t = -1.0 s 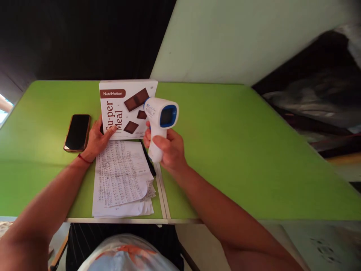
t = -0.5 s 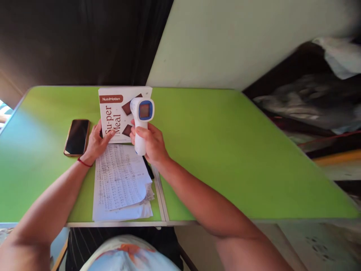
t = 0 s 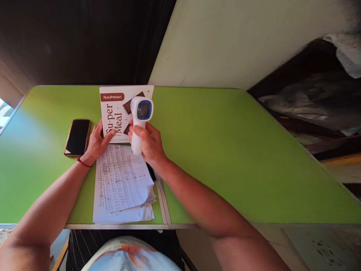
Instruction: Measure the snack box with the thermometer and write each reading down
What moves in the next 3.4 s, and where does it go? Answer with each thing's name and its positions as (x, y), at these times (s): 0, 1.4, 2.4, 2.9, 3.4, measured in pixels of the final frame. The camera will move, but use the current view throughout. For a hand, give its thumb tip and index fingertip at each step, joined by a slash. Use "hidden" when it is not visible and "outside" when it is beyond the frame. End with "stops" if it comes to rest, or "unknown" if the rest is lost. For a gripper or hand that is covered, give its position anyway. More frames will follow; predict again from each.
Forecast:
white and blue infrared thermometer: (140, 120) (139, 120) (139, 121) (140, 123) (163, 129)
right hand: (129, 124)/(129, 126) (128, 124)/(127, 125) (129, 126)/(126, 126) (129, 130)/(126, 127) (150, 139)/(147, 138)

